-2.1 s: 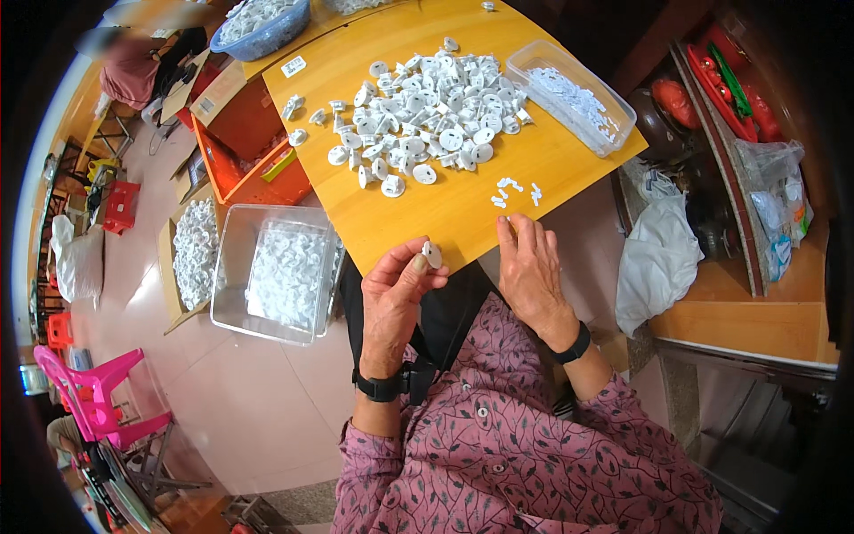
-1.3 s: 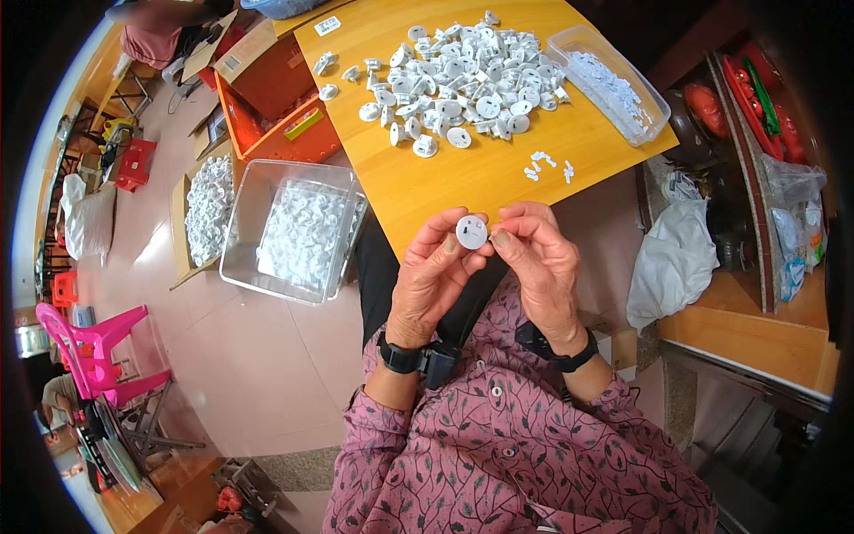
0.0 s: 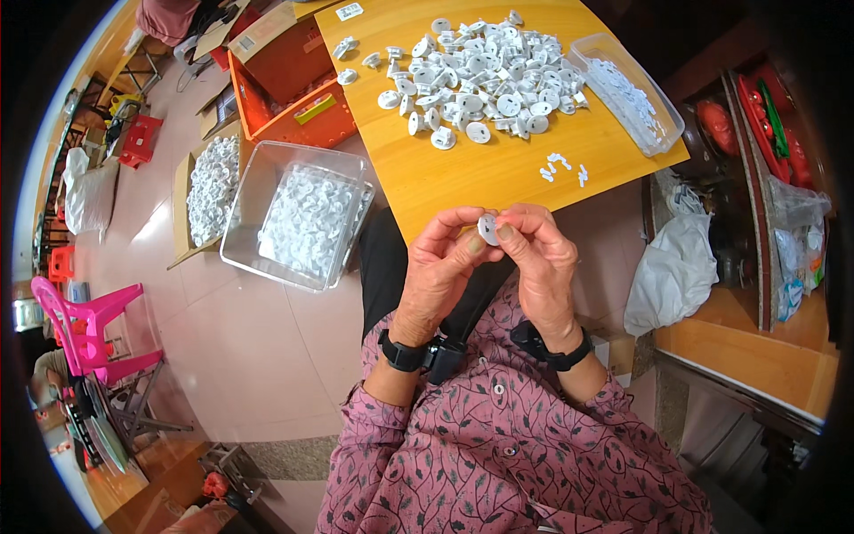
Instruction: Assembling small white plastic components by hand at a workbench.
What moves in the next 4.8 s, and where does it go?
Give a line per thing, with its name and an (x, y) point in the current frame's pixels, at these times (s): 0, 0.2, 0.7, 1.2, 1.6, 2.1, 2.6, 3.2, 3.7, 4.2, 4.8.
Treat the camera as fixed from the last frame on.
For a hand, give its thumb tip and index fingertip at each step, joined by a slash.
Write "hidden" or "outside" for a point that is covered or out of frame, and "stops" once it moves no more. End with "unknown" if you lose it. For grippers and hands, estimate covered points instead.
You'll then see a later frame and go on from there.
white round plastic part: (488, 230) (483, 231) (474, 234) (462, 235) (462, 240) (317, 240) hidden hidden hidden hidden hidden
white round plastic part: (478, 132) (478, 132) (478, 132) (478, 132) (478, 132) (478, 132) (477, 154) (466, 235) (461, 225) (466, 228) (475, 223)
small white plastic pin: hidden hidden hidden hidden hidden hidden hidden hidden (544, 181) (537, 207) (502, 229)
left hand: (474, 238)/(478, 210) (473, 240)/(475, 216) (462, 245)/(464, 217) (448, 245)/(450, 220) (453, 250)/(452, 226) (316, 234)/(312, 227) (323, 245)/(312, 242) (472, 241)/(475, 213) (454, 228)/(460, 201) (459, 233)/(467, 202) (466, 234)/(471, 200)
right hand: (505, 231)/(501, 225) (499, 234)/(495, 229) (491, 233)/(487, 230) (480, 231)/(481, 227) (481, 237)/(483, 236) (488, 171)/(482, 149) (497, 173)/(490, 167) (505, 241)/(495, 235) (559, 212)/(554, 185) (553, 219)/(549, 207) (518, 233)/(525, 229)

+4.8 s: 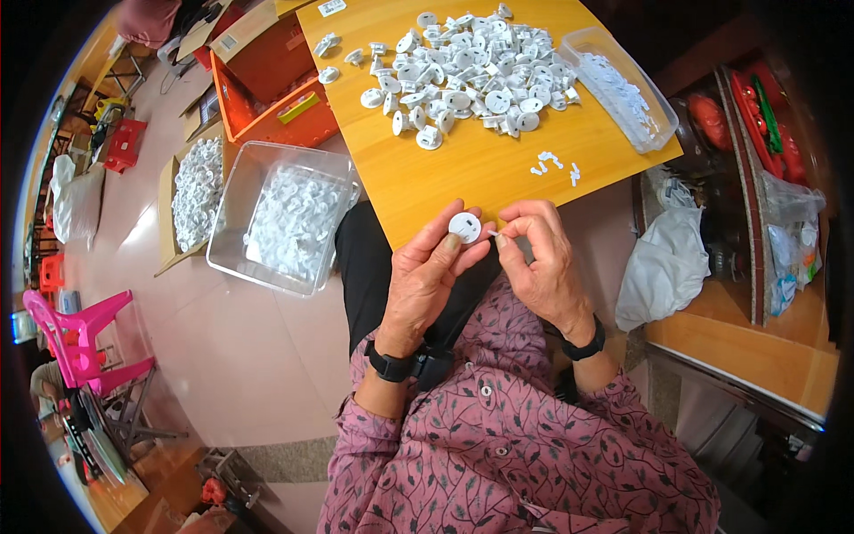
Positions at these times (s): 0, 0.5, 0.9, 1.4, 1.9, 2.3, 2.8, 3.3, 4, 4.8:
white round plastic part: (464, 227) (467, 228) (467, 230) (469, 232) (464, 232) (459, 232) (444, 223) (443, 220) (450, 225) (445, 227)
small white plastic pin: (492, 232) (474, 238) (472, 241) (474, 241) (471, 238) (469, 235) (460, 239) stops
left hand: (455, 239)/(460, 203) (460, 247)/(457, 206) (464, 250)/(460, 208) (468, 254)/(462, 213) (468, 257)/(461, 216) (464, 255)/(455, 214) (443, 242)/(437, 203) (443, 239)/(434, 201) (459, 245)/(445, 209) (449, 249)/(435, 210)
right hand: (509, 236)/(516, 232) (486, 240)/(494, 236) (486, 244)/(497, 241) (489, 244)/(497, 240) (485, 244)/(495, 240) (480, 240)/(490, 239) (511, 199)/(516, 196) (503, 214)/(510, 209) (471, 231)/(480, 235) (465, 243)/(475, 240)

